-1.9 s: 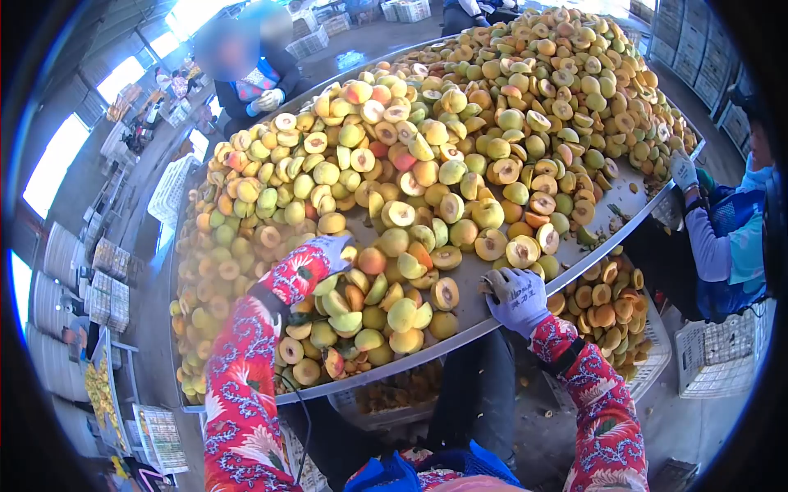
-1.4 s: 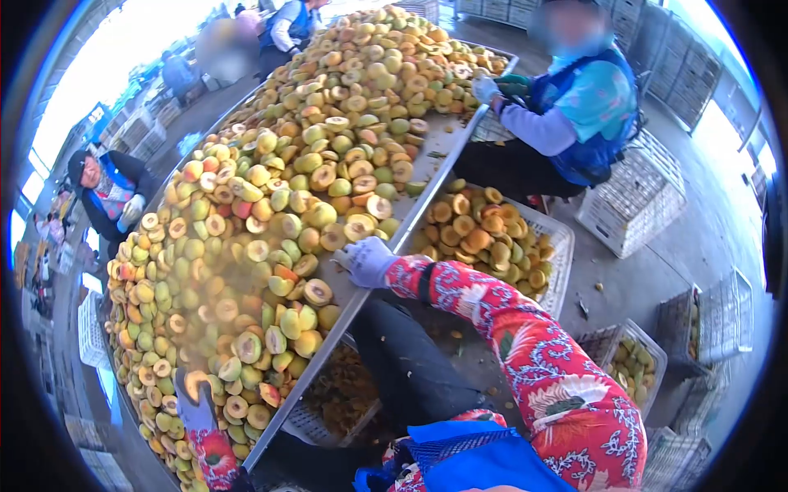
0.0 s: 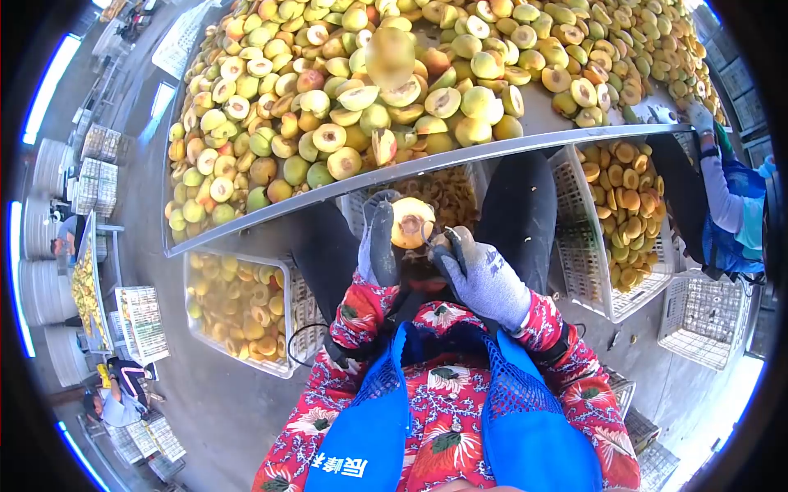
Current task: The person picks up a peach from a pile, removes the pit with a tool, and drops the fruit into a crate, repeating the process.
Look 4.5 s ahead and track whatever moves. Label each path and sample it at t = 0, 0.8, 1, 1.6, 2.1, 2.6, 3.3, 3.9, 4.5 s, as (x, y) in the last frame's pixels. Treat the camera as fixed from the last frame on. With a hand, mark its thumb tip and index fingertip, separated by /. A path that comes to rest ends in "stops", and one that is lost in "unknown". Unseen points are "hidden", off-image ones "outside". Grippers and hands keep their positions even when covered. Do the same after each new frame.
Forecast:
wooden-handled pitting tool: (441, 239) (434, 247) (436, 248) (437, 243) (454, 249) (445, 233) (441, 232) (450, 224) (422, 238)
yellow peach half: (411, 223) (414, 233) (420, 234) (431, 230) (429, 231) hidden hidden hidden hidden
yellow peach half: (345, 162) (345, 162) (345, 162) (345, 162) (345, 162) (345, 162) (345, 162) (367, 151) (410, 225)
left hand: (393, 211)/(401, 197) (413, 215)/(415, 202) (403, 213)/(423, 208) (419, 215)/(428, 214) (423, 218)/(431, 214) (267, 229)/(252, 228) (286, 145)/(260, 137) (369, 154)/(358, 133) (390, 203)/(407, 199)
right hand: (440, 258)/(449, 240) (431, 262)/(441, 253) (434, 262)/(437, 259) (436, 245)/(429, 268) (457, 235)/(451, 258) (454, 219)/(444, 244) (446, 228)/(439, 252) (447, 232)/(448, 247) (418, 254)/(436, 246)

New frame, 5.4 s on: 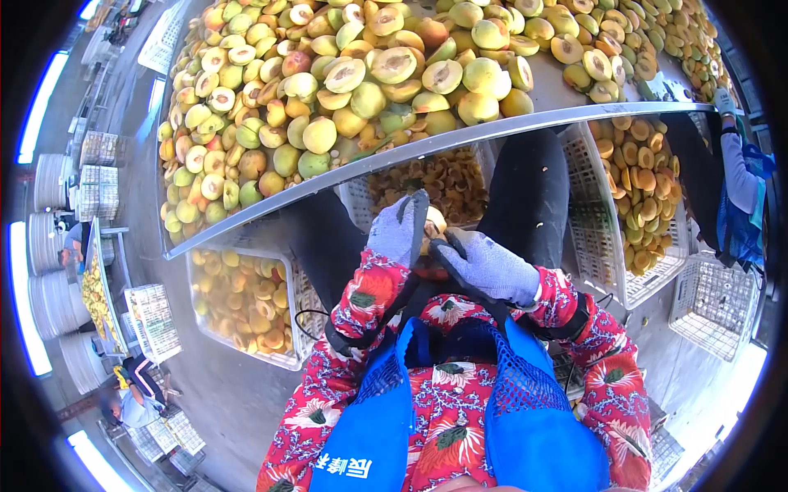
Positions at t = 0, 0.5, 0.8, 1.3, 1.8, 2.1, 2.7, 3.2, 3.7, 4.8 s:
wooden-handled pitting tool: (448, 239) (455, 241) (448, 243) (443, 222) (480, 201) (440, 252) (433, 251) (435, 247) (453, 250) (487, 231)
yellow peach half: (432, 226) (433, 235) (429, 234) (432, 224) (410, 229) (408, 240) (422, 235) (423, 235) (439, 231) (413, 214)
left hand: (425, 209)/(421, 196) (430, 222)/(437, 218) (434, 243)/(433, 213) (423, 220)/(433, 214) (400, 237)/(410, 207) (412, 238)/(403, 214) (416, 238)/(414, 219) (426, 225)/(423, 214) (433, 224)/(436, 215) (388, 192)/(419, 192)
right hand: (436, 252)/(450, 249) (446, 251)/(449, 271) (445, 254)/(452, 249) (433, 249)/(450, 229) (473, 215)/(481, 205) (443, 267)/(453, 258) (431, 260)/(430, 276) (434, 259)/(441, 258) (444, 254)/(441, 282) (498, 209)/(488, 242)

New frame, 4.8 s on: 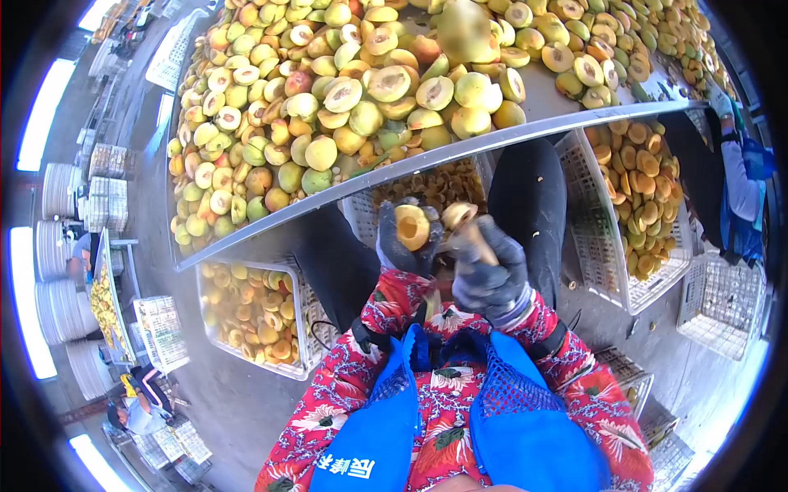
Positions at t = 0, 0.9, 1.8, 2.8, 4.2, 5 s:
wooden-handled pitting tool: (477, 240) (436, 233) (412, 209) (446, 213) (434, 200) (442, 218)
yellow peach half: (389, 82) (389, 82) (389, 82) (389, 82) (405, 185) (433, 204)
left hand: (386, 206)/(415, 205) (265, 217)/(258, 210) (390, 188)/(393, 177) (278, 231)/(272, 229) (387, 169)/(398, 159) (420, 191)/(421, 186)
right hand: (487, 219)/(476, 250) (435, 221)/(423, 227) (410, 224)/(429, 215) (451, 195)/(442, 228) (422, 219)/(446, 210) (435, 218)/(435, 258)

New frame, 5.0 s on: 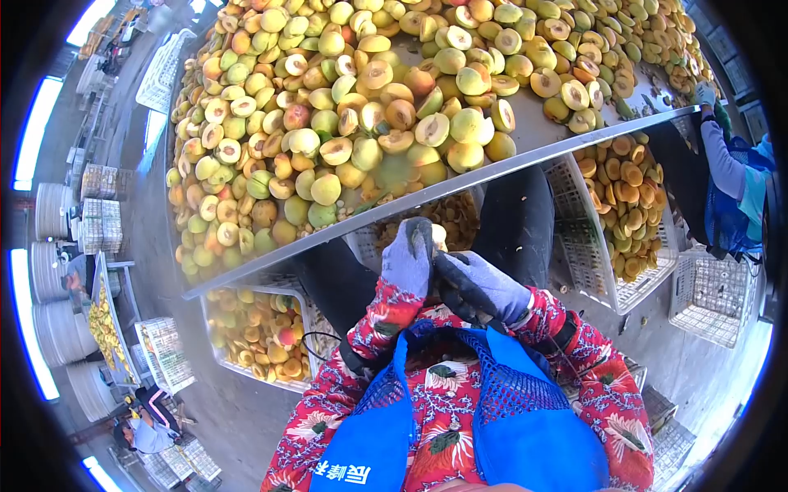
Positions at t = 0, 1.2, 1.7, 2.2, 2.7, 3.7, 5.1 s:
wooden-handled pitting tool: (446, 256) (431, 283) (421, 263) (420, 240) (407, 247) (434, 255) (444, 246)
yellow peach half: (436, 239) (399, 260) hidden hidden hidden hidden hidden
yellow peach half: (335, 150) (335, 150) (335, 150) (346, 157) (399, 232) hidden hidden
left hand: (424, 229)/(423, 222) (377, 250)/(396, 243) (267, 236)/(263, 228) (347, 161)/(329, 153) (392, 231)/(381, 209) (278, 336)/(250, 340) (390, 204)/(405, 198)
right hand: (440, 257)/(441, 290) (430, 261)/(433, 288) (423, 247)/(419, 273) (420, 245)/(419, 261) (407, 262)/(420, 254) (437, 235)/(430, 265) (440, 262)/(453, 256)

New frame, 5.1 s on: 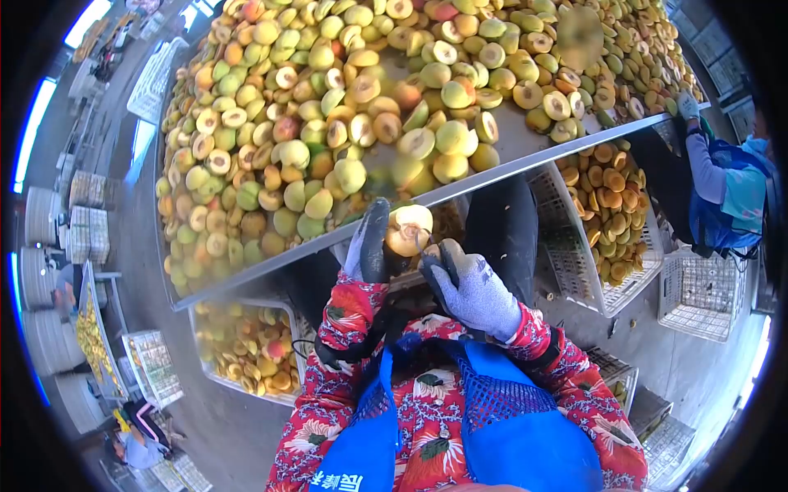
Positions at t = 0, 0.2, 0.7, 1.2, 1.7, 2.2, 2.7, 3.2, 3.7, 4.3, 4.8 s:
wooden-handled pitting tool: (431, 252) (423, 259) (428, 266) (443, 244) (468, 236) (425, 269) (425, 281) (443, 291) (444, 283) (436, 273) (461, 281)
yellow peach half: (409, 230) (405, 243) (421, 249) (422, 241) (402, 250) (405, 256) (419, 265) (433, 263) (426, 260) (416, 254) (397, 272)
left hand: (378, 214)/(392, 209) (394, 231)/(402, 220) (414, 240)/(412, 234) (415, 241)/(426, 229) (391, 256)/(395, 230) (399, 259)/(406, 228) (423, 253)/(424, 251) (427, 250)/(430, 249) (418, 237)/(436, 247) (418, 265)/(423, 231) (398, 285)/(409, 257)
right hand: (428, 268)/(440, 262) (421, 276)/(436, 272) (422, 284)/(422, 282) (429, 263)/(442, 255) (460, 251)/(472, 242) (425, 282)/(439, 278) (420, 292)/(427, 295) (439, 272)/(434, 296) (444, 267)/(446, 288) (439, 256)/(436, 278) (451, 267)/(455, 292)

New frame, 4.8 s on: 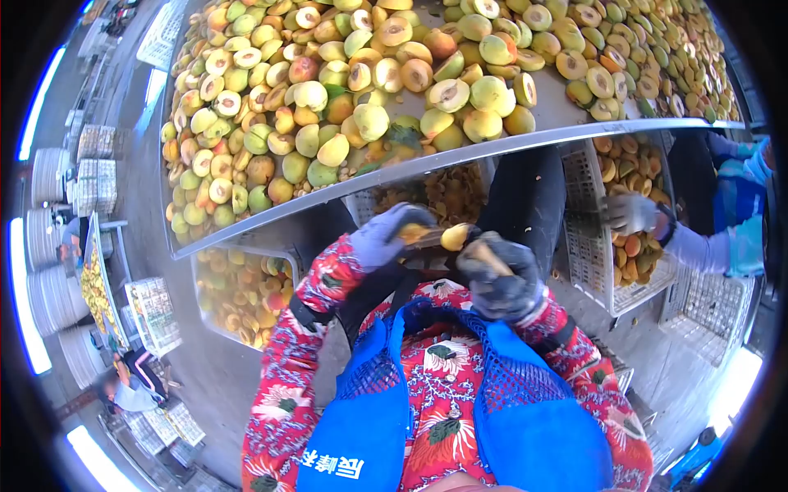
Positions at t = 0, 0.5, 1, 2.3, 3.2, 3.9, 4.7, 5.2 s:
wooden-handled pitting tool: (485, 253) (447, 224) (449, 227) (444, 199) (429, 226) (466, 226) (490, 198) (452, 212)
yellow peach half: (414, 232) (383, 236) (247, 292) hidden hidden hidden hidden hidden
yellow peach half: hidden hidden hidden (378, 156) (419, 207) (356, 226) hidden hidden
yellow peach half: (449, 95) (449, 95) (449, 95) (449, 95) (449, 95) (449, 95) (438, 123) (435, 197)
left hand: (414, 248)/(429, 218) (378, 238)/(391, 212) (258, 286)/(241, 282) (356, 134)/(378, 124) (404, 198)/(409, 187) (344, 219)/(341, 209) (447, 121)/(433, 99) (436, 185)/(432, 171)
right hand: (476, 236)/(478, 266) (449, 231)/(448, 251) (445, 234)/(447, 242) (447, 215)/(452, 213) (424, 228)/(423, 257) (475, 209)/(469, 241) (488, 210)/(483, 224) (452, 226)/(460, 225)

